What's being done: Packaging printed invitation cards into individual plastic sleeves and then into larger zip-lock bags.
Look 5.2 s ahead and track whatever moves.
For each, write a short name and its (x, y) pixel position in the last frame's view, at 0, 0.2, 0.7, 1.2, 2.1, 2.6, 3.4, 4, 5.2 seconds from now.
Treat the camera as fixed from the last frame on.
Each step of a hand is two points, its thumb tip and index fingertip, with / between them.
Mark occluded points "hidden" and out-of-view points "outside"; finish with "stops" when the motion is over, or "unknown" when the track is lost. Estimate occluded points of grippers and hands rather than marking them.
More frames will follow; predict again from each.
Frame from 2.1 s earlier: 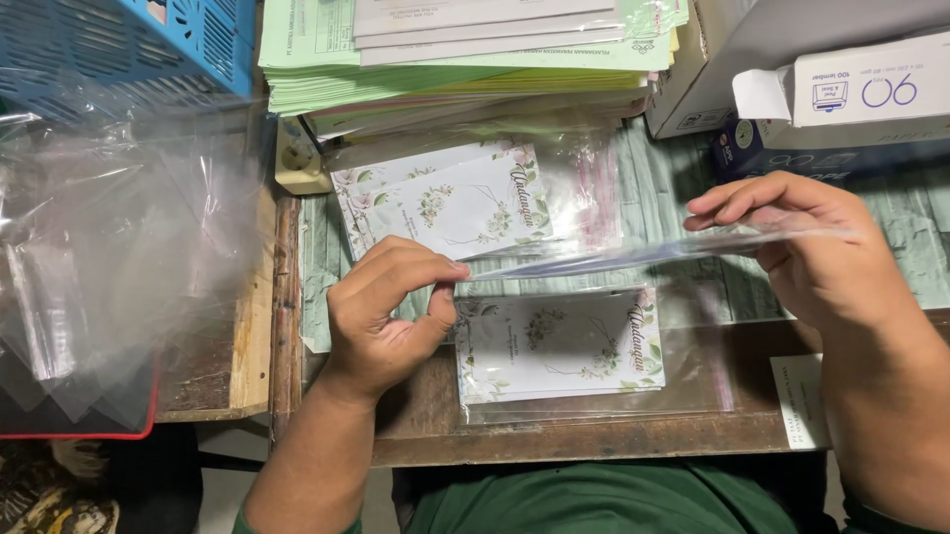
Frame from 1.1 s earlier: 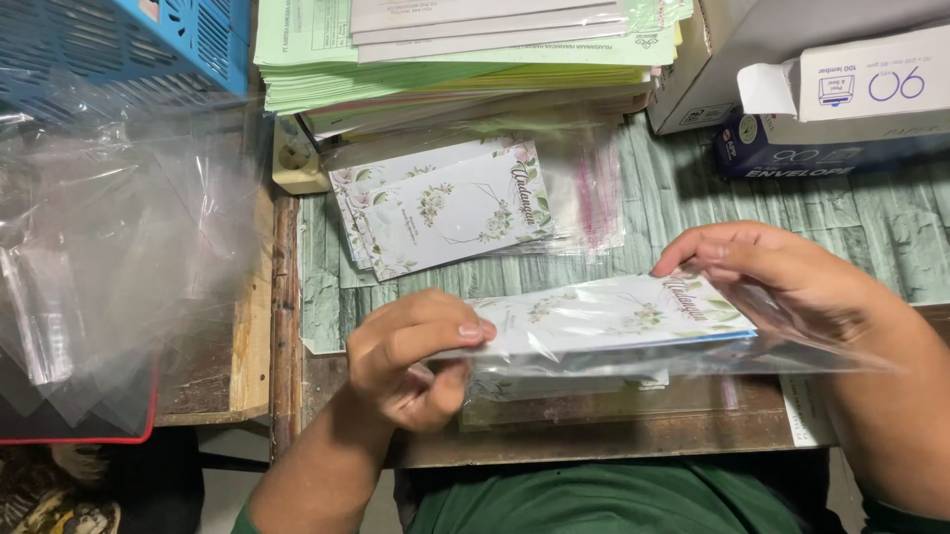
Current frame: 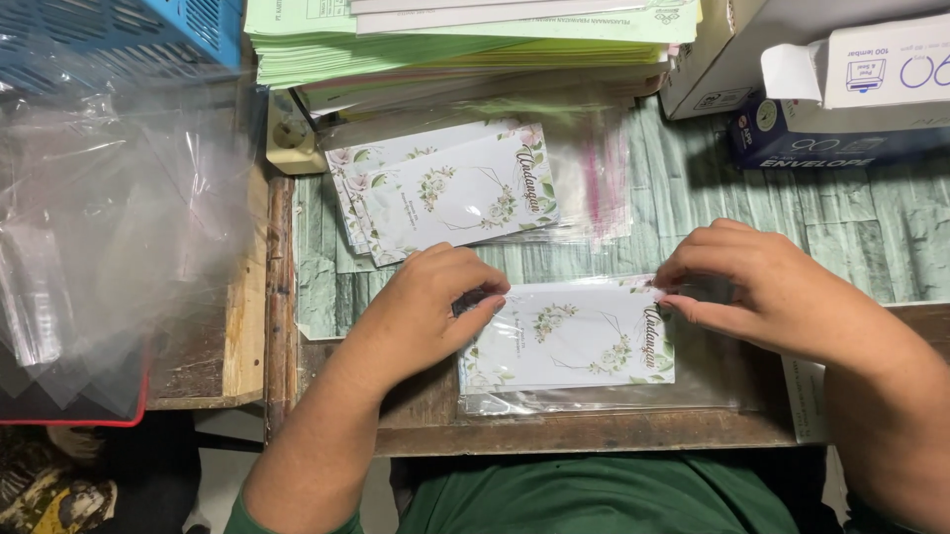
floral invitation card in clear sleeve: (475, 193) (475, 193) (475, 193) (467, 186) (535, 234) (543, 230) (566, 227) (591, 225) (593, 337)
left hand: (500, 301)/(503, 293) (497, 301)/(504, 292) (494, 287)/(499, 278) (446, 252)/(460, 238) (449, 244)/(455, 228) (444, 247)/(461, 229) (460, 240)/(457, 205) (459, 245)/(458, 226) (407, 252)/(438, 242)
right hand: (665, 309)/(661, 298) (662, 308)/(656, 299) (656, 295)/(651, 282) (665, 277)/(658, 262) (682, 253)/(676, 237) (687, 249)/(690, 212) (723, 201)/(717, 191) (735, 201)/(723, 200) (691, 323)/(688, 322)

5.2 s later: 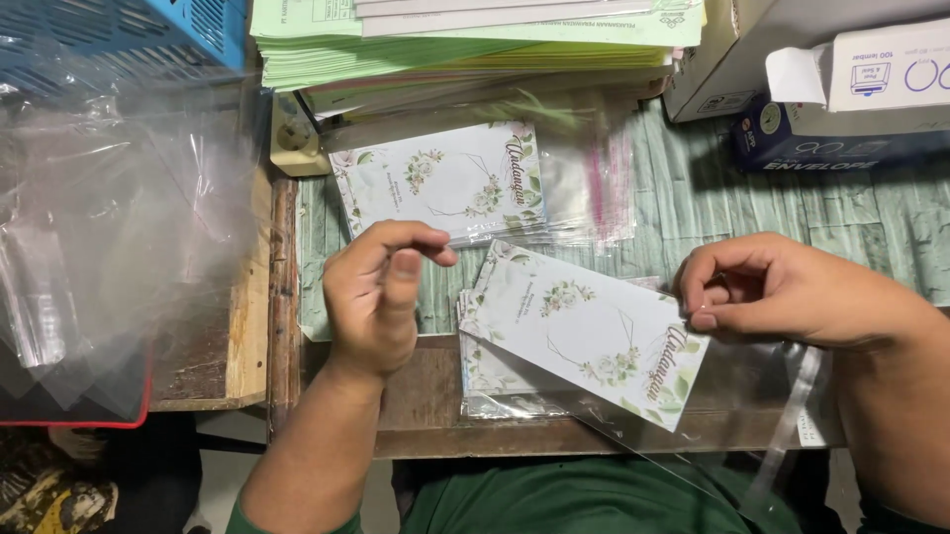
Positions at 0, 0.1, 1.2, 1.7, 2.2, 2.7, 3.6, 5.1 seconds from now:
floral invitation card in clear sleeve: (597, 338) (598, 339) (581, 346) (586, 356) stops
floral invitation card in clear sleeve: (457, 179) (457, 179) (457, 179) (465, 199) (459, 195) (459, 185) (520, 215) (568, 251)
left hand: (412, 253)/(442, 243) (456, 246)/(465, 236) (509, 306)/(505, 281) (454, 259)/(466, 231) (437, 252)/(456, 228) (439, 254)/(455, 232) (418, 236)/(439, 215) (502, 277)/(511, 263)
right hand: (694, 324)/(691, 323) (694, 325)/(675, 313) (659, 307)/(648, 294) (666, 293)/(657, 270) (669, 276)/(662, 259) (671, 273)/(664, 254) (673, 266)/(668, 244) (697, 220)/(706, 221)

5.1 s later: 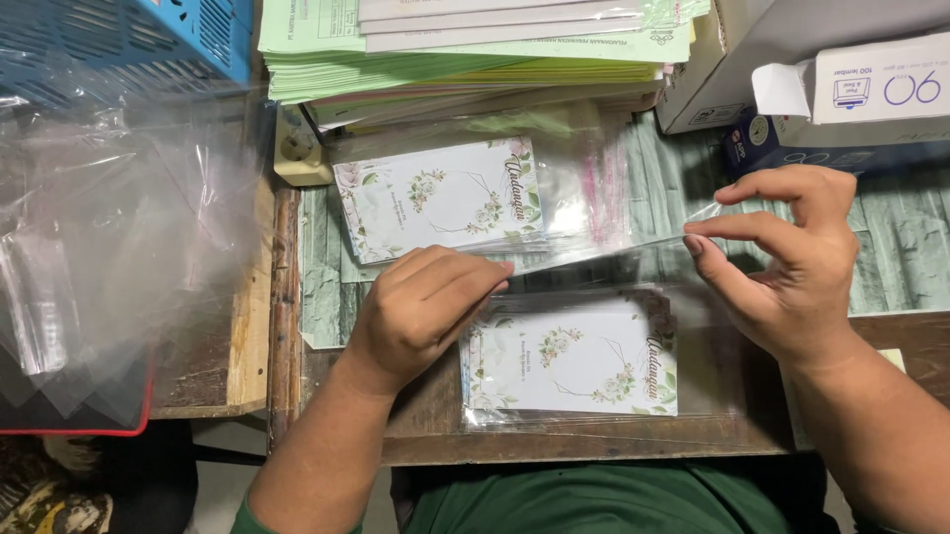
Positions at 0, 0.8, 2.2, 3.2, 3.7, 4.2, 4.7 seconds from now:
floral invitation card in clear sleeve: (564, 260) (582, 256) (661, 309) (580, 343) hidden hidden hidden
stack of sleeved invitation cards: hidden hidden hidden (579, 368) (571, 360) (576, 363) (655, 211)
left hand: (500, 286)/(509, 271) (470, 267)/(490, 251) (490, 325)/(485, 323) (538, 365)/(534, 291) (521, 367)/(509, 298) (521, 372)/(536, 311) (595, 279)/(588, 221)
right hand: (689, 231)/(698, 231) (692, 235)/(698, 232) (799, 175)/(676, 237) (659, 340)/(634, 317) (681, 280)/(664, 253) (706, 258)/(694, 237) (922, 200)/(891, 146)

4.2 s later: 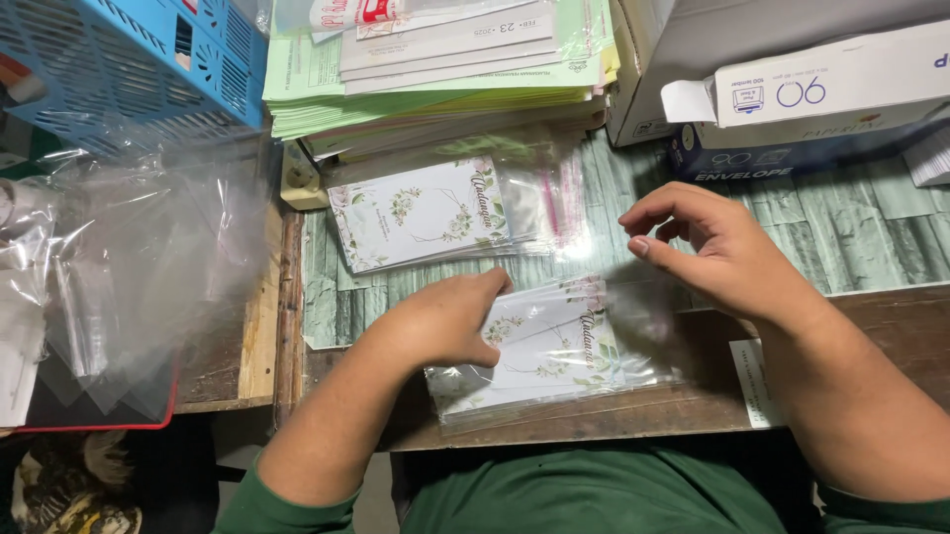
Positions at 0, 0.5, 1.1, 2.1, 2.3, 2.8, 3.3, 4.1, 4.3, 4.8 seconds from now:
stack of sleeved invitation cards: (537, 347) (575, 204) (598, 210) (590, 222) (591, 226) (599, 227) (598, 218) (592, 235) (596, 228) (597, 306)
left hand: (488, 357)/(503, 304) (531, 264)/(530, 218) (577, 267)/(522, 211) (548, 255)/(517, 186) (544, 264)/(523, 187) (539, 271)/(466, 188) (560, 303)/(521, 233) (540, 272)/(521, 200) (541, 261)/(535, 206) (569, 299)/(557, 255)
right hand: (633, 244)/(623, 228) (789, 180)/(764, 139) (623, 238)/(652, 200) (622, 236)/(661, 202) (635, 244)/(653, 201) (642, 246)/(652, 205) (621, 241)/(631, 181) (621, 263)/(636, 197) (628, 251)/(646, 198) (627, 271)/(657, 174)

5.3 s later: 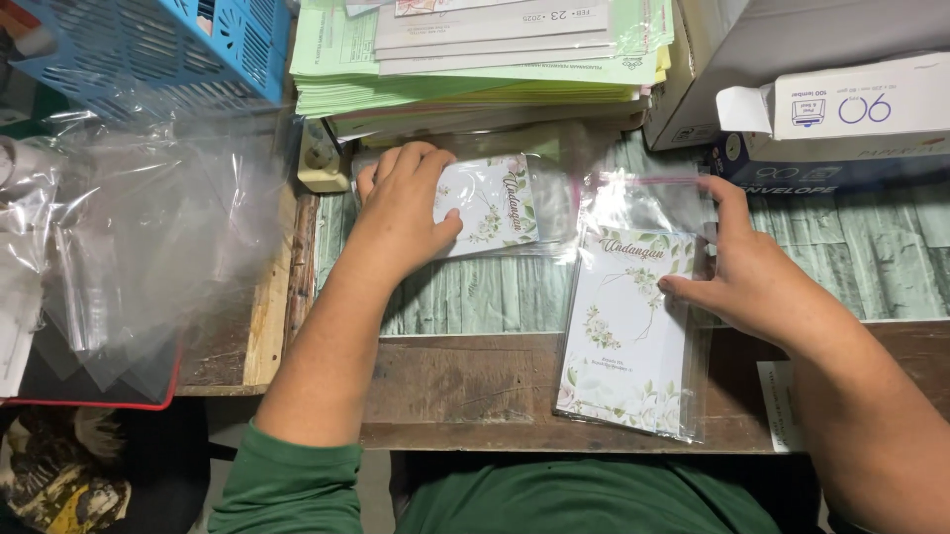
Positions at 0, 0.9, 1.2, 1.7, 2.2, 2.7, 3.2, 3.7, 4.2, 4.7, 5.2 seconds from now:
stack of sleeved invitation cards: (632, 319) (633, 292) (635, 293) (631, 313) (644, 250) (692, 228) (703, 229) (701, 235) (686, 237) (683, 239) (674, 233)
small bunch of sleeved invitation cards: (468, 205) (440, 236) (424, 268) (596, 258) hidden hidden hidden hidden hidden hidden hidden
small bunch of sleeved invitation cards: hidden hidden (435, 202) (435, 202) (435, 202) (435, 202) (449, 225) (452, 234) (449, 268) (438, 288) (540, 238)
left hand: (453, 214)/(452, 163) (426, 241)/(416, 203) (399, 283)/(414, 254) (583, 272)/(545, 225) (623, 281)/(565, 201) (477, 213)/(457, 145) (467, 241)/(445, 167) (477, 239)/(446, 150) (472, 272)/(440, 217) (454, 283)/(464, 241) (497, 255)/(492, 199)
right hand: (666, 285)/(698, 187) (676, 259)/(702, 174) (669, 257)/(662, 231) (650, 253)/(654, 221) (662, 295)/(659, 278) (693, 255)/(729, 206) (726, 240)/(750, 161) (722, 238)/(740, 163) (710, 241)/(724, 172) (703, 238)/(718, 167) (650, 236)/(680, 185)

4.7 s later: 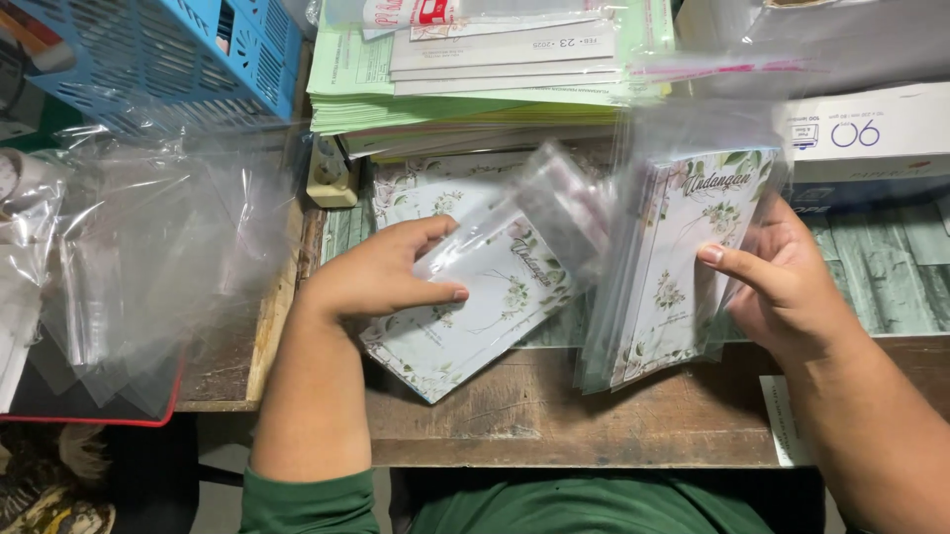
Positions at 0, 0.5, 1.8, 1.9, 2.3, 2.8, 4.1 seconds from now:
stack of sleeved invitation cards: (686, 255) (678, 249) (655, 245) (652, 238) (706, 236) (684, 233) (681, 231)
small bunch of sleeved invitation cards: (475, 297) (594, 246) hidden hidden hidden hidden hidden
small bunch of sleeved invitation cards: (445, 190) (445, 190) (445, 190) (445, 190) (489, 239) (483, 256) (482, 276)
left hand: (464, 297)/(473, 256) (508, 269)/(502, 215) (599, 292)/(579, 225) (595, 279)/(579, 230) (490, 250)/(442, 159) (486, 274)/(454, 214) (490, 300)/(461, 230)
right hand: (706, 254)/(718, 186) (655, 252)/(683, 203) (649, 286)/(681, 222) (637, 276)/(678, 214) (717, 252)/(761, 192) (699, 245)/(719, 165) (698, 242)/(711, 177)

